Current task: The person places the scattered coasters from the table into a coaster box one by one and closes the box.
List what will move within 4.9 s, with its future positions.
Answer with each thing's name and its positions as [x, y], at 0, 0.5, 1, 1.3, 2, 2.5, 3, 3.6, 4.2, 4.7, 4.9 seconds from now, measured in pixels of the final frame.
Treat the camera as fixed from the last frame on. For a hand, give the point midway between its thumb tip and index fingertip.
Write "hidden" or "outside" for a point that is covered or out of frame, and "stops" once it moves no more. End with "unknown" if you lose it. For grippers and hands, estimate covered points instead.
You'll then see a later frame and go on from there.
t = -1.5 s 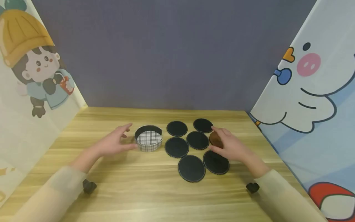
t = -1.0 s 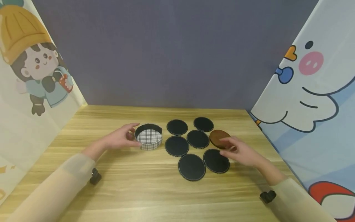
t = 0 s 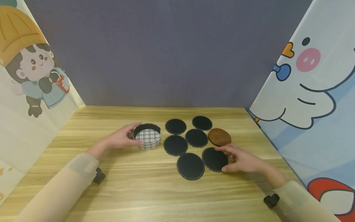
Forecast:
round black coaster: [215, 159] [215, 159] [217, 162] [218, 163] [218, 163] [218, 162] [213, 153] [199, 146] [185, 138] [174, 132] [170, 130]
right hand: [221, 160] [219, 163] [221, 166] [221, 165] [219, 166] [218, 165] [213, 156] [199, 149] [184, 140] [174, 133] [169, 132]

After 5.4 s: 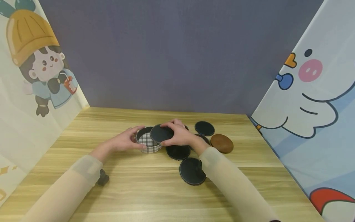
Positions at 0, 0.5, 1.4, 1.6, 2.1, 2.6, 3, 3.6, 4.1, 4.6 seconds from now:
round black coaster: [161, 134] [153, 135] [149, 136] [149, 136] [149, 137] stops
right hand: [161, 135] [152, 137] [149, 138] [149, 138] [149, 138] [150, 138] [151, 137] [168, 138] [185, 151] [194, 161]

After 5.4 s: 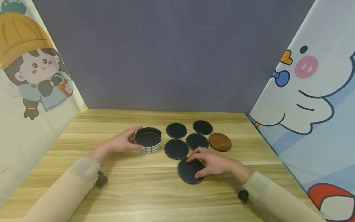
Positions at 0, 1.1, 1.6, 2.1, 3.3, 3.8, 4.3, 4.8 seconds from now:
round black coaster: [191, 170] [193, 175] [193, 174] [193, 175] [184, 155] [177, 148] [171, 143] [164, 139]
right hand: [193, 172] [193, 176] [193, 177] [193, 177] [184, 157] [176, 149] [169, 143] [163, 139]

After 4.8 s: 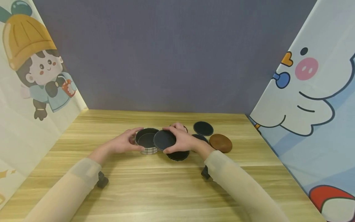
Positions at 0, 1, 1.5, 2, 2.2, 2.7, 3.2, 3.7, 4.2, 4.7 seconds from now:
round black coaster: [165, 140] [153, 136] [149, 137] [147, 137] [147, 137] [148, 138] stops
right hand: [164, 140] [153, 136] [150, 137] [148, 137] [148, 138] [148, 138] [157, 137] [172, 148] [177, 152] [177, 155]

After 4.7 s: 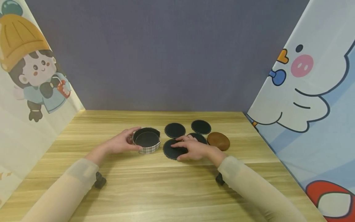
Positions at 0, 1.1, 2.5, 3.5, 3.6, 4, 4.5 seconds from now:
round black coaster: [175, 149] [176, 165] [174, 168] [175, 168] [176, 167] [178, 161] [179, 155]
right hand: [175, 154] [179, 171] [173, 170] [175, 169] [176, 168] [178, 162] [180, 155]

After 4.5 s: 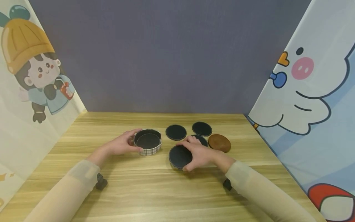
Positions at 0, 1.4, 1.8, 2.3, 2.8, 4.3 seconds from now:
round black coaster: [180, 157] [172, 143] [167, 140] [161, 138] [152, 136] [146, 138]
right hand: [181, 157] [172, 143] [167, 140] [161, 137] [153, 137] [147, 139]

